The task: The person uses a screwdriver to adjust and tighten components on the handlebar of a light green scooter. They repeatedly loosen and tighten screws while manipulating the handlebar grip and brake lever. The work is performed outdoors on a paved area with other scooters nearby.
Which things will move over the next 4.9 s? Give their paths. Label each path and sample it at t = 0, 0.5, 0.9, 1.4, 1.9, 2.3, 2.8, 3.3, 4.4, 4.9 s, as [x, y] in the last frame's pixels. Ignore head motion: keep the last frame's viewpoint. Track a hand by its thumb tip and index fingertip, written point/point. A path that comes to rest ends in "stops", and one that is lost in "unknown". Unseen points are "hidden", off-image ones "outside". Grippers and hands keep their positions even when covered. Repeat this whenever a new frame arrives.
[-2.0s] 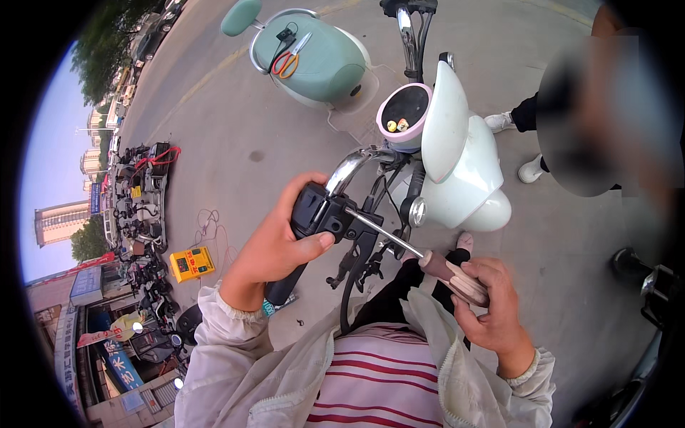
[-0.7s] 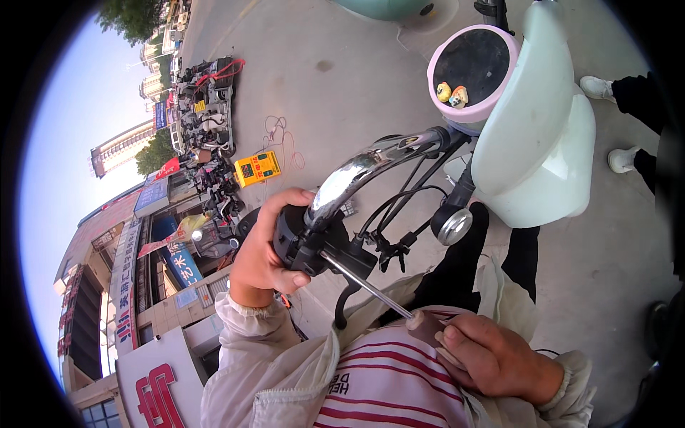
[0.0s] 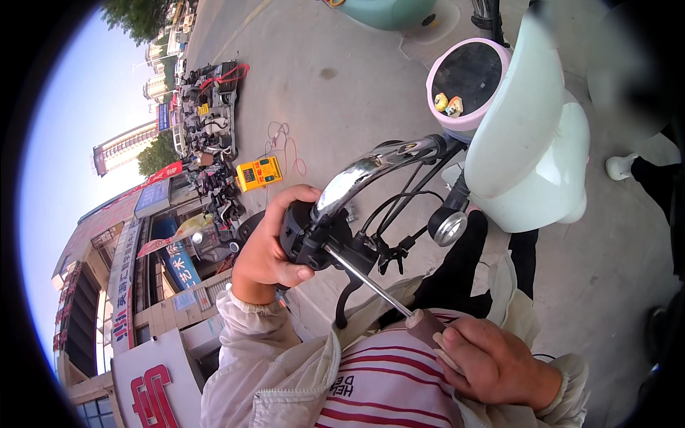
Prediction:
screwdriver with brown and beige handle: [423, 324] [428, 328] [442, 301] [462, 296] [480, 274] [481, 279] [461, 291] [461, 279] [457, 288] [460, 281]
black handlebar grip with switch housing: [301, 232] [299, 234] [324, 206] [346, 192] [351, 186] [351, 187] [347, 186] stops
left hand: [312, 276]/[316, 189] [303, 272]/[319, 185] [333, 233]/[344, 169] [353, 215]/[369, 161] [359, 210]/[374, 158] [359, 211]/[374, 157] [354, 209]/[371, 159] [348, 200]/[365, 155] stops
right hand: [440, 363]/[444, 330] [445, 361]/[452, 331] [450, 347]/[469, 326] [478, 356]/[501, 314] [529, 327]/[505, 304] [518, 332]/[506, 307] [491, 355]/[502, 326] [512, 333]/[490, 308] [493, 349]/[498, 309] [504, 336]/[494, 305]

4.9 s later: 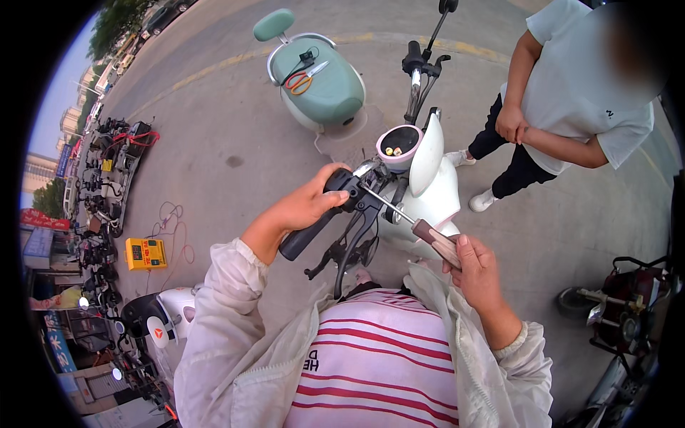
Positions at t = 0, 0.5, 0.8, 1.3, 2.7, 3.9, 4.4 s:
screwdriver with brown and beige handle: [422, 229] [420, 231] [420, 233] [423, 229] [401, 192] [380, 195] [372, 193]
left hand: [346, 193]/[352, 173] [345, 192]/[354, 173] [347, 192]/[355, 174] [347, 189]/[355, 170] [339, 183]/[339, 163] [342, 206]/[323, 182] [337, 204]/[320, 162]
right hand: [462, 236]/[444, 240] [447, 244]/[438, 246] [448, 244]/[431, 260] [431, 249]/[440, 238] [380, 196]/[377, 212] [355, 197]/[357, 215] [349, 193]/[349, 211]

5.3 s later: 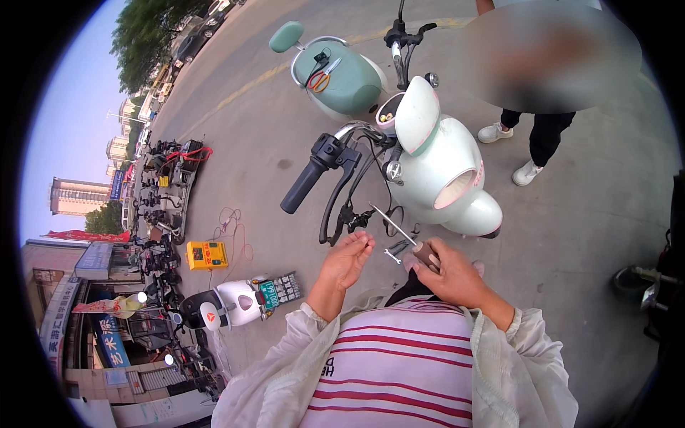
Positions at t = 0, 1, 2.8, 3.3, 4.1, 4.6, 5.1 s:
screwdriver with brown and beige handle: [422, 250] [448, 258] [392, 206] [386, 199] [388, 188] [397, 209] [414, 219]
black handlebar grip with switch housing: [323, 153] [323, 153] [285, 141] [289, 139] [309, 151] [315, 161] [324, 160]
left hand: [358, 236]/[360, 231] [372, 204]/[374, 195] [276, 107]/[301, 123] [279, 107]/[306, 122] [315, 139]/[323, 142] [326, 158]/[327, 159] [320, 143]/[341, 152]
right hand: [418, 266]/[421, 250] [456, 283]/[455, 248] [401, 233]/[408, 210] [392, 229]/[401, 200] [405, 222]/[407, 192] [423, 222]/[415, 219] [443, 229]/[431, 215]

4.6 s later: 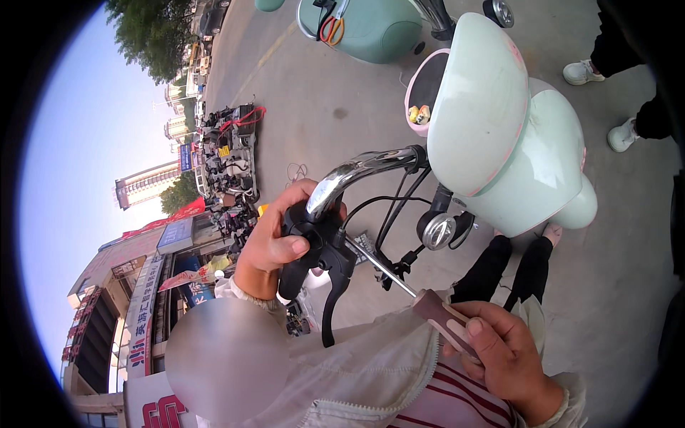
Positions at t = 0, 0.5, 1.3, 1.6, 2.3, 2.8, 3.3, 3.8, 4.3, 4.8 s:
screwdriver with brown and beige handle: [428, 304] [449, 325] [447, 346] [456, 358] [460, 344] [453, 302] [445, 279] [439, 280] [440, 290] [429, 277]
black handlebar grip with switch housing: [303, 227] [306, 236] [298, 242] [298, 246] [301, 243] [305, 235] [311, 222] [303, 236] [303, 242] [297, 248]
left hand: [303, 246]/[330, 201] [274, 247]/[346, 191] [259, 261]/[346, 209] [252, 284]/[341, 209] [250, 275]/[341, 208] [292, 246]/[332, 194] [344, 250]/[331, 192] [336, 260]/[317, 205] [333, 269]/[314, 211] [341, 277]/[300, 216]
right hand: [453, 349]/[456, 314] [480, 361]/[475, 325] [478, 377]/[490, 340] [483, 398]/[491, 340] [487, 374]/[488, 332] [469, 339]/[487, 301] [458, 321]/[479, 288] [453, 314]/[467, 277] [454, 324]/[462, 287] [442, 302]/[448, 269]

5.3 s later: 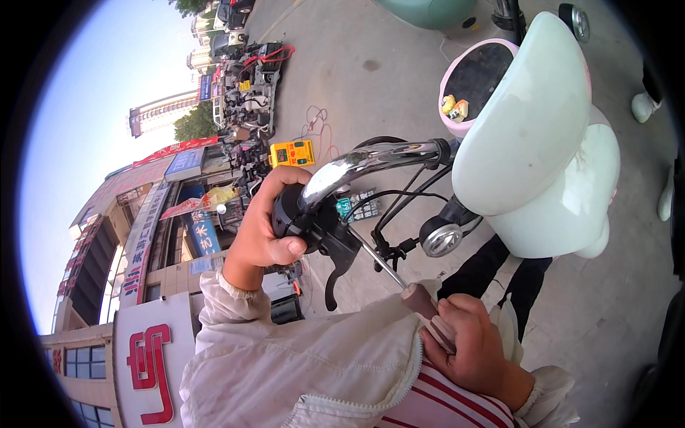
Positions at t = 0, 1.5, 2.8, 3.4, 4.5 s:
screwdriver with brown and beige handle: [416, 297] [392, 262] [370, 315] [385, 312] [425, 306]
black handlebar grip with switch housing: [290, 212] [278, 204] [284, 203] [299, 198] [301, 211]
left hand: [307, 248]/[310, 180] [305, 234]/[285, 166] [276, 223]/[316, 169] [288, 203]/[333, 165] [307, 243]/[331, 176]
right hand: [423, 334]/[444, 303] [406, 297]/[416, 267] [376, 368]/[389, 327] [396, 368]/[410, 331] [432, 348]/[450, 313]

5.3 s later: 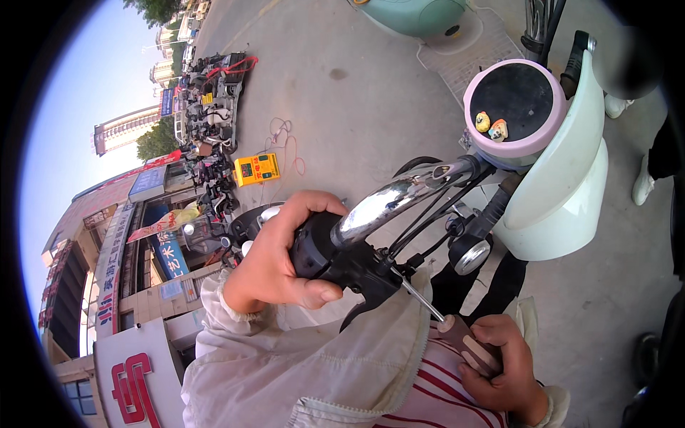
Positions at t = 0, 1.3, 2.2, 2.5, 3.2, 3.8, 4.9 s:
screwdriver with brown and beige handle: [453, 328] [479, 290] [461, 294] [463, 292] [440, 324] [439, 353] [455, 356]
black handlebar grip with switch housing: [315, 248] [350, 193] [339, 193] [338, 189] [295, 221] [276, 214] [289, 209]
left hand: [344, 297]/[338, 207] [363, 193]/[382, 166] [353, 189]/[370, 161] [347, 186]/[367, 160] [289, 237]/[325, 175] [257, 227]/[307, 167] [273, 213]/[319, 158]
right hand: [463, 366]/[478, 333] [503, 319]/[504, 297] [497, 322]/[483, 313] [496, 321]/[491, 305] [454, 367]/[485, 331] [427, 396]/[491, 359] [459, 391]/[509, 347]

